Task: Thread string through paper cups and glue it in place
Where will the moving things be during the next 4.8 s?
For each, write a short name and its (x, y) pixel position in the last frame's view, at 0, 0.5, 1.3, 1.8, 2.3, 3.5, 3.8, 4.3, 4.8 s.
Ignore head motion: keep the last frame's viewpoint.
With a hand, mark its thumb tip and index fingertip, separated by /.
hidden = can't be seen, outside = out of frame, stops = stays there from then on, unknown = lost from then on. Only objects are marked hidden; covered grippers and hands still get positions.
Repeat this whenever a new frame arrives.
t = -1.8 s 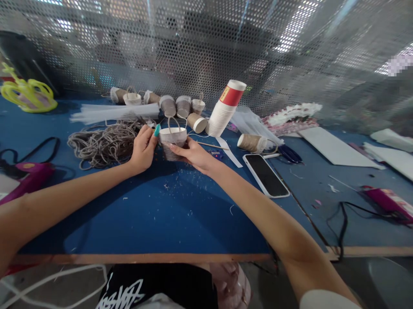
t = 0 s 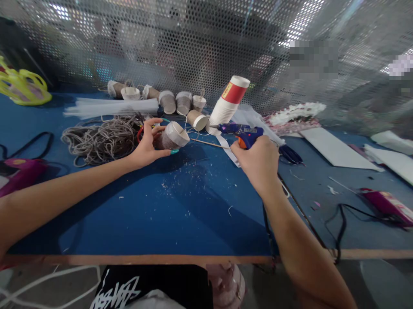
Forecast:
yarn-wrapped paper cup with white trim: (174, 137) (176, 145) (177, 146) (177, 147) (177, 148) (176, 152) stops
blue hot glue gun: (241, 133) (227, 134) (221, 135) (221, 135) (222, 136) (224, 150) (225, 151) (226, 153) (228, 154)
left hand: (173, 154)/(161, 124) (174, 160)/(167, 134) (173, 160)/(169, 135) (173, 160)/(172, 134) (173, 160)/(172, 134) (171, 162)/(169, 135) stops
right hand: (234, 143)/(244, 142) (219, 145)/(231, 140) (218, 148)/(229, 144) (220, 146)/(228, 143) (227, 147)/(230, 147) (210, 146)/(224, 141) (204, 148)/(209, 152) (202, 151)/(207, 156) (202, 152)/(207, 158)

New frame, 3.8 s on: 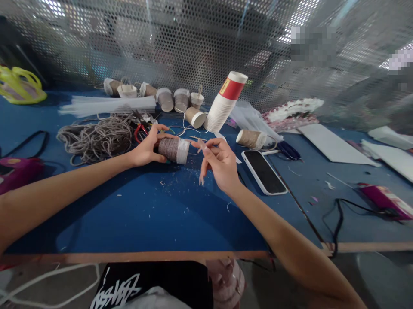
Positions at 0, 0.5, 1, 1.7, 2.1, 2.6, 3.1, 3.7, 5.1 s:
yarn-wrapped paper cup with white trim: (174, 150) (174, 149) (173, 150) (173, 149) (174, 150) (175, 151) (174, 149) (175, 150) (167, 133)
left hand: (167, 160)/(167, 133) (167, 160)/(167, 134) (167, 160)/(167, 134) (169, 160)/(167, 134) (168, 162)/(167, 135) (168, 163)/(168, 135) (169, 161)/(167, 134) (168, 162)/(171, 137) (162, 143)/(171, 133)
right hand: (202, 144)/(207, 148) (200, 148)/(205, 153) (200, 148)/(205, 154) (200, 150)/(203, 155) (199, 148)/(202, 153) (198, 150)/(203, 155) (197, 154)/(202, 159) (204, 152)/(204, 157) (206, 148)/(205, 152)

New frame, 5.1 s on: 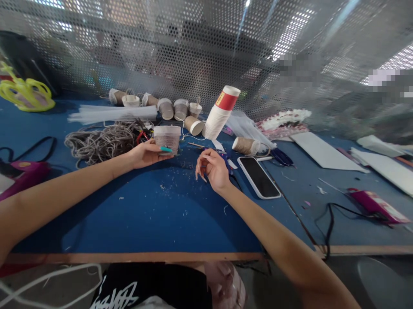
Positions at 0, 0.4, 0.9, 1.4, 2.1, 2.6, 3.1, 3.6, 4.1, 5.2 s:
yarn-wrapped paper cup with white trim: (167, 140) (168, 143) (169, 157) (172, 167) (175, 172) (176, 166) (174, 153) (175, 157) (177, 162) (177, 162)
short twine handle: hidden hidden (186, 150) (190, 165) (190, 166) (201, 182) (201, 173) (195, 186) (193, 180) (200, 155)
left hand: (163, 149)/(171, 139) (155, 147)/(176, 143) (149, 162)/(178, 153) (152, 174)/(176, 162) (159, 183)/(182, 163) (163, 177)/(181, 156) (164, 168)/(176, 144) (163, 171)/(177, 146) (166, 174)/(179, 151) (167, 174)/(180, 151)
right hand: (204, 154)/(203, 158) (205, 154)/(205, 159) (190, 161)/(190, 152) (198, 158)/(194, 161) (198, 160)/(197, 174) (201, 165)/(206, 182) (203, 161)/(197, 157) (196, 178)/(191, 182) (195, 174)/(196, 176) (206, 156)/(208, 164)

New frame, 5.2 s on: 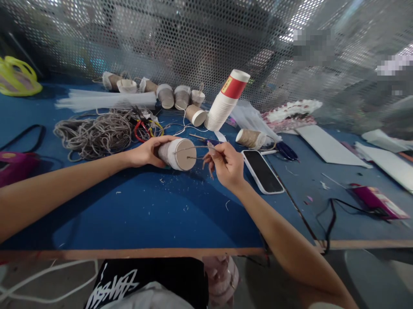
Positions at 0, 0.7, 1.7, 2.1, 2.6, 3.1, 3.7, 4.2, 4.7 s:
short twine handle: (204, 148) (205, 144) (200, 154) (199, 154) (196, 154) (196, 157) (197, 159) (198, 149) (199, 146)
right hand: (211, 149)/(212, 158) (212, 150)/(214, 161) (193, 158)/(207, 163) (195, 153)/(204, 165) (194, 154)/(202, 166) (196, 156)/(196, 163) (195, 159)/(198, 163) (196, 152)/(205, 166) (199, 151)/(202, 163)

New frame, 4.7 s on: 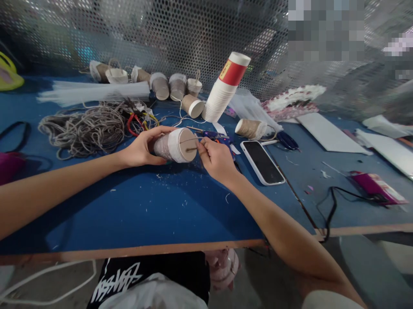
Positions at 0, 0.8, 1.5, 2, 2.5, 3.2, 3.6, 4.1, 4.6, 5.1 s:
yarn-wrapped paper cup with white trim: (176, 145) (176, 145) (177, 143) (178, 145) (179, 147) (181, 152) (181, 154) (184, 153) (183, 152) (181, 151)
short twine handle: (196, 138) (196, 144) (198, 139) (199, 143) (201, 145) (200, 152) (200, 153) (203, 142) (203, 137) (195, 128)
left hand: (169, 162)/(179, 132) (169, 161)/(176, 130) (170, 162)/(176, 132) (170, 160)/(176, 132) (172, 161)/(177, 133) (172, 162)/(180, 137) (173, 162)/(182, 139) (177, 170)/(181, 141) (175, 171)/(180, 138) (176, 172)/(184, 137)
right hand: (196, 143)/(200, 156) (197, 145)/(196, 151) (198, 151)/(192, 146) (199, 146)/(201, 147) (201, 142)/(199, 147) (202, 146)/(199, 150) (201, 148)/(200, 151) (198, 159)/(207, 146) (210, 146)/(209, 149) (206, 147)/(206, 148)

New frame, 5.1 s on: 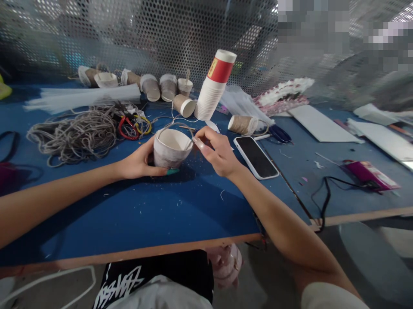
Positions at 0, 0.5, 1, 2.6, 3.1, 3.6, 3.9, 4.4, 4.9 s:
yarn-wrapped paper cup with white trim: (172, 150) (170, 151) (175, 152) (170, 162) stops
short twine handle: (184, 127) (175, 130) (179, 147) (168, 148) (176, 137) stops
left hand: (169, 172)/(175, 137) (171, 179)/(164, 124) (172, 174)/(165, 126) (150, 153)/(156, 134) (162, 160)/(163, 159) (167, 156)/(159, 160) (168, 153)/(161, 161) (172, 150)/(161, 160) (168, 153)/(162, 161)
right hand: (195, 145)/(197, 145) (165, 172)/(173, 134) (171, 173)/(175, 134) (172, 181)/(165, 146) (183, 150)/(175, 134) (181, 140)/(175, 144) (182, 139)/(176, 147) (180, 142)/(175, 150) (182, 143)/(173, 147)

